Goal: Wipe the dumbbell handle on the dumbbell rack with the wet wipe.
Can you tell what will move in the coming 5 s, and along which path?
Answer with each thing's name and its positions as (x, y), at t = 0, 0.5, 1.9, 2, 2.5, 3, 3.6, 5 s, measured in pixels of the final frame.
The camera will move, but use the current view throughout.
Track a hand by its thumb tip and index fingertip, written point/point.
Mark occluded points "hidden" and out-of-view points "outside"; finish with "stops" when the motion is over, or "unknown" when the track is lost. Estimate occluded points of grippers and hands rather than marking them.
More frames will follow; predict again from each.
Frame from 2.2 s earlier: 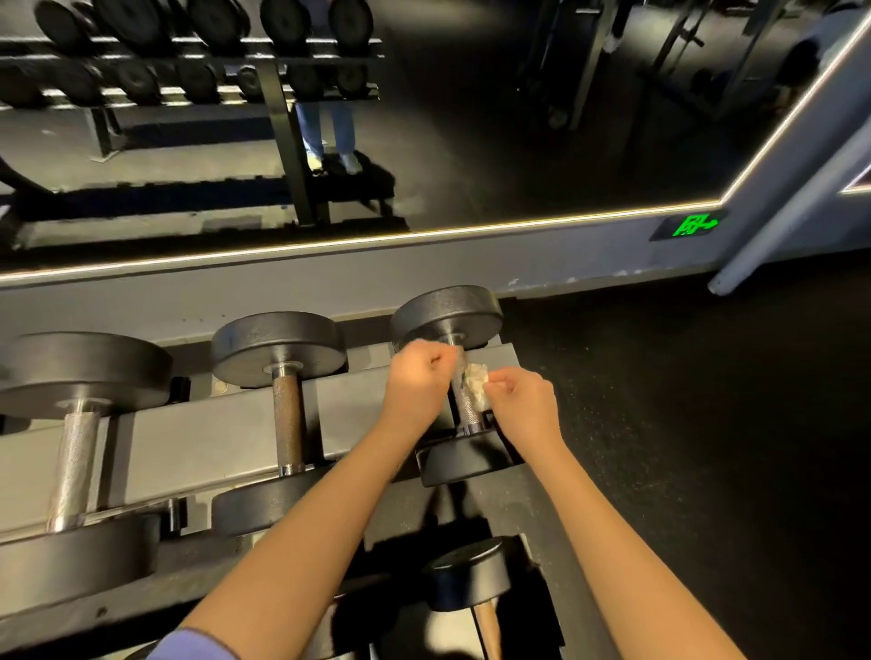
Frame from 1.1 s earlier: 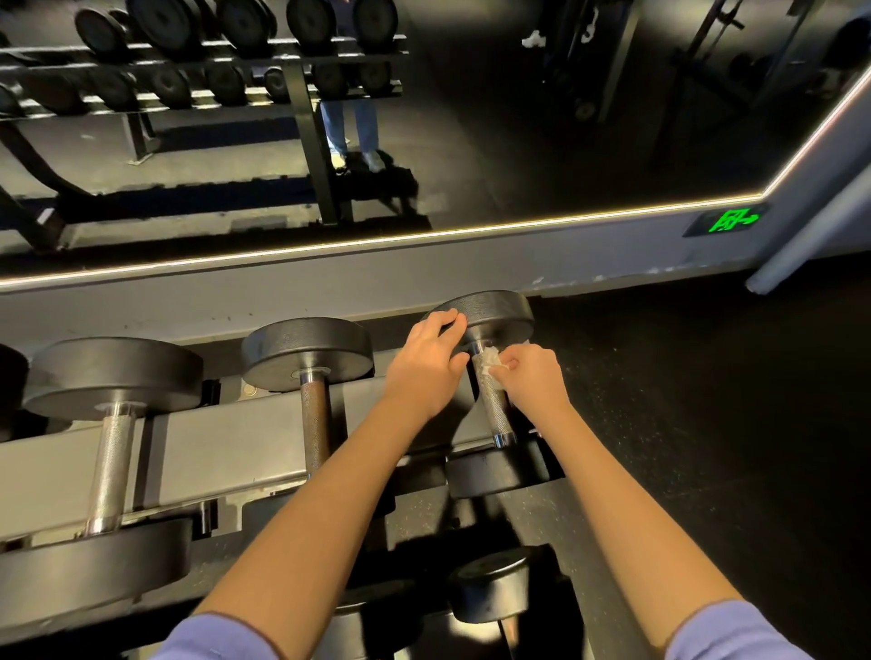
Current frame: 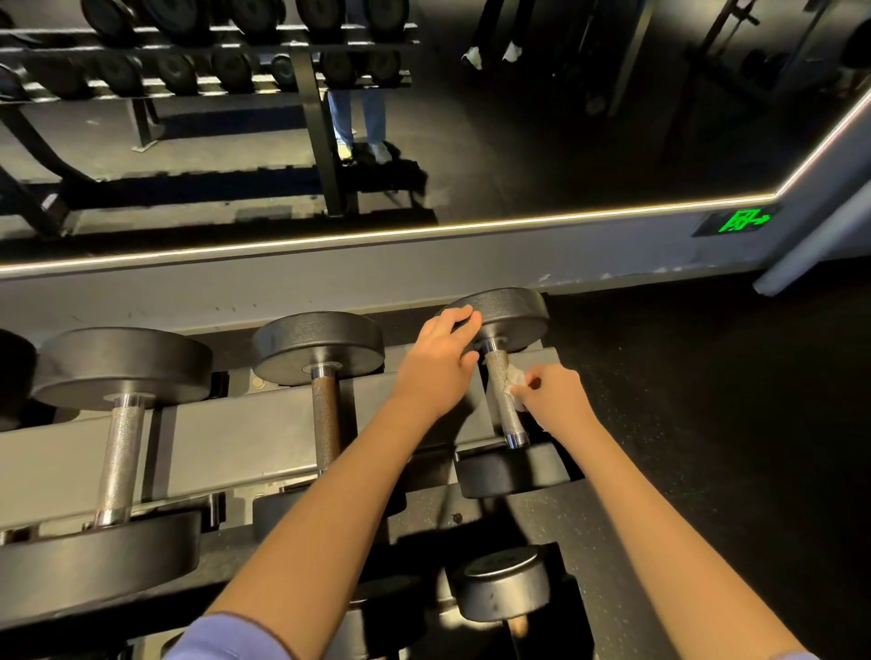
crumpled white wet wipe: (514, 381) (518, 408) (516, 400) (508, 404) (490, 362) (497, 365) (501, 394) (489, 607)
left hand: (470, 347)/(476, 306) (471, 346)/(476, 304) (482, 378)/(486, 349) (496, 392)/(497, 361) (473, 368)/(481, 361) (493, 366)/(488, 374) (496, 384)/(494, 398) (492, 594)/(478, 618)
right hand: (514, 387)/(527, 396) (522, 412)/(527, 416) (521, 399)/(526, 412) (518, 399)/(514, 401) (546, 396)/(536, 387) (548, 401)/(531, 408) (553, 406)/(538, 419) (556, 596)/(575, 548)

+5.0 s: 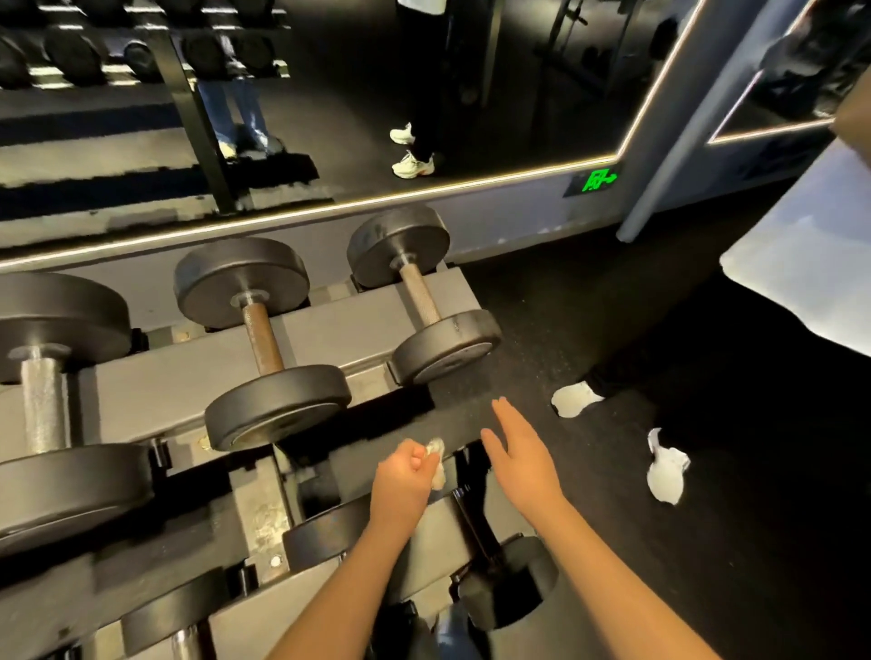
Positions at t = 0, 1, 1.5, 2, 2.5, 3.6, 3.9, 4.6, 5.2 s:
crumpled white wet wipe: (435, 460) (457, 500) (457, 496) (464, 502) (479, 527) (490, 532) (475, 504) (475, 502) (475, 512)
left hand: (436, 451)/(427, 468) (455, 503)/(457, 506) (454, 500)/(458, 509) (461, 504)/(462, 513) (479, 525)/(476, 534) (449, 507)/(440, 474) stops
right hand: (484, 430)/(494, 398) (499, 573)/(510, 549) (503, 569)/(509, 541) (500, 567)/(513, 531) (502, 570)/(512, 533) (495, 525)/(500, 541) (484, 500)/(480, 502) (482, 506)/(473, 503) (478, 515)/(477, 506)

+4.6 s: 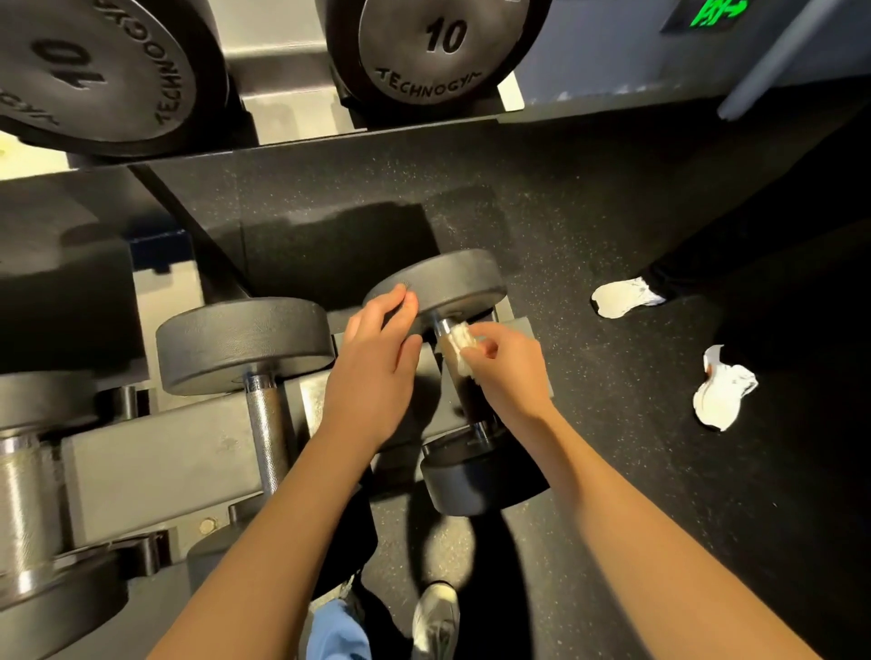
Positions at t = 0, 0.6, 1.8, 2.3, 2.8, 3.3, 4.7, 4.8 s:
crumpled white wet wipe: (463, 343) (461, 358) (263, 403) (268, 403) (266, 413) (282, 458) (233, 455) (237, 453)
left hand: (414, 331)/(409, 282) (410, 335)/(408, 281) (193, 393)/(191, 329) (186, 401)/(181, 332) (193, 405)/(180, 337) (192, 409)/(172, 342) (236, 466)/(248, 432) (239, 458)/(245, 449)
right hand: (473, 349)/(461, 344) (464, 362)/(465, 350) (268, 402)/(265, 411) (268, 401)/(275, 427) (269, 408)/(280, 429) (279, 453)/(293, 466) (241, 453)/(211, 462) (248, 450)/(239, 447)

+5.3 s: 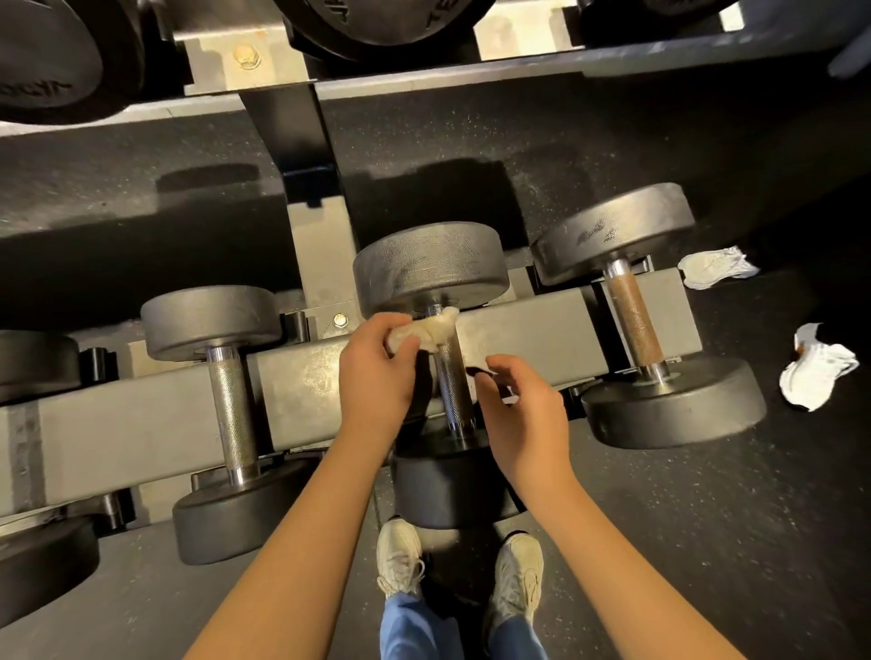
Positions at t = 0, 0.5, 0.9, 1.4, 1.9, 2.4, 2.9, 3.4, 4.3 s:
crumpled white wet wipe: (426, 331) (432, 329) (432, 318) (428, 338) (430, 351) (430, 335) (438, 332) (398, 387) (221, 391)
left hand: (414, 336)/(412, 321) (428, 349)/(426, 355) (429, 331)/(428, 347) (424, 347)/(422, 367) (429, 355)/(425, 340) (429, 333)/(418, 366) (432, 336)/(432, 356) (391, 378)/(389, 393) (215, 385)/(213, 419)
right hand: (481, 375)/(480, 359) (491, 389)/(477, 392) (490, 391)/(480, 396) (489, 391)/(480, 402) (488, 391)/(476, 409) (491, 391)/(476, 408) (476, 396)/(464, 403) (466, 400)/(459, 385) (227, 334)/(218, 284)

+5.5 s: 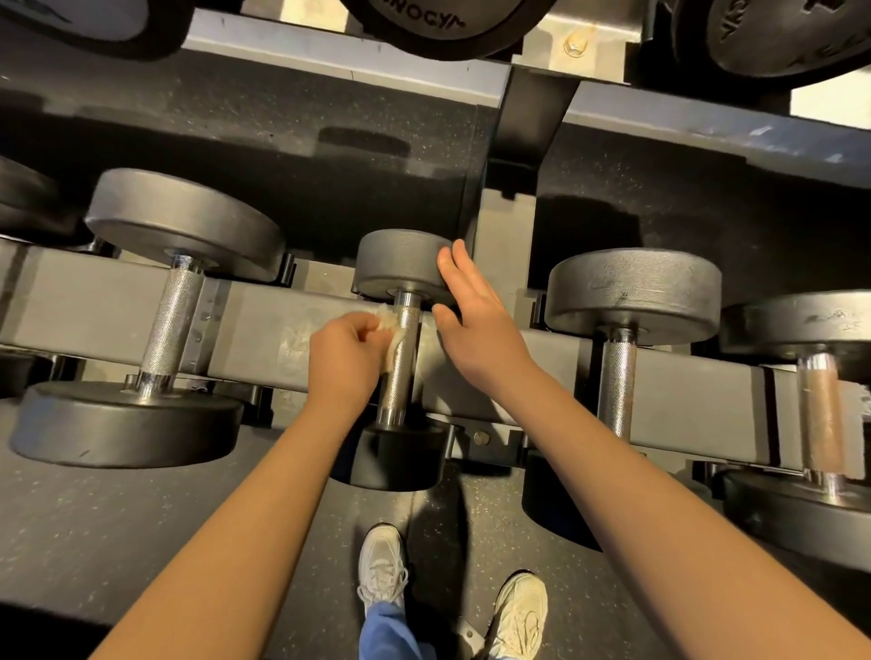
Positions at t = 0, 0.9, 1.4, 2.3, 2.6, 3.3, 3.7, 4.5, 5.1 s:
crumpled white wet wipe: (389, 335) (381, 380) (428, 306) (407, 345) (414, 313) (407, 362) (411, 312) (263, 333) (186, 281)
left hand: (386, 328)/(389, 331) (381, 375)/(369, 396) (384, 272)/(388, 249) (375, 280)/(390, 245) (379, 282)/(383, 240) (365, 287)/(383, 249) (366, 296)/(383, 243) (146, 257)/(154, 203) (124, 263)/(121, 196)
right hand: (440, 302)/(444, 241) (444, 304)/(442, 255) (435, 317)/(431, 322) (407, 344)/(408, 362) (420, 320)/(412, 335) (406, 368)/(405, 372) (413, 312)/(415, 318) (272, 331)/(272, 324) (189, 288)/(175, 287)

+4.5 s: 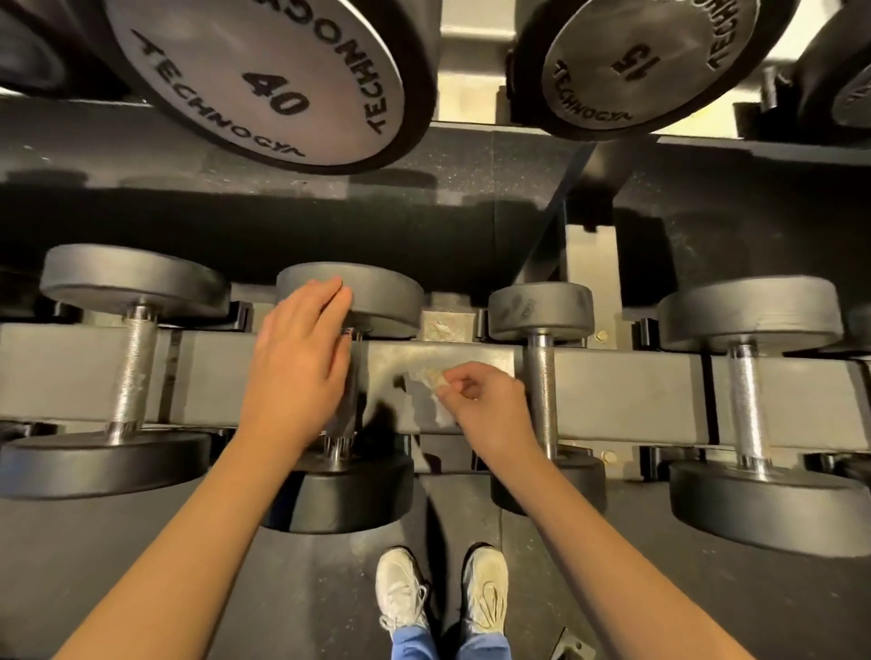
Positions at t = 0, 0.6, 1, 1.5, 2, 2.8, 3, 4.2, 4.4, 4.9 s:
crumpled white wet wipe: (431, 389) (356, 351) (354, 347) (357, 345) (334, 371) (326, 388) (313, 378) (338, 358) (333, 381) (332, 375)
left hand: (340, 337)/(339, 288) (314, 344)/(311, 286) (304, 346)/(310, 286) (307, 349)/(311, 288) (306, 355)/(309, 288) (328, 388)/(340, 360) (308, 353)/(317, 342) (335, 345)/(341, 351) (333, 371)/(337, 387) (334, 367)/(335, 373)
right hand: (440, 386)/(437, 380) (357, 356)/(351, 358) (357, 333)/(355, 343) (357, 337)/(357, 343) (336, 365)/(340, 378) (334, 392)/(309, 382) (350, 387)/(345, 363) (362, 414)/(368, 396) (362, 415)/(368, 398) (364, 412)/(378, 385)

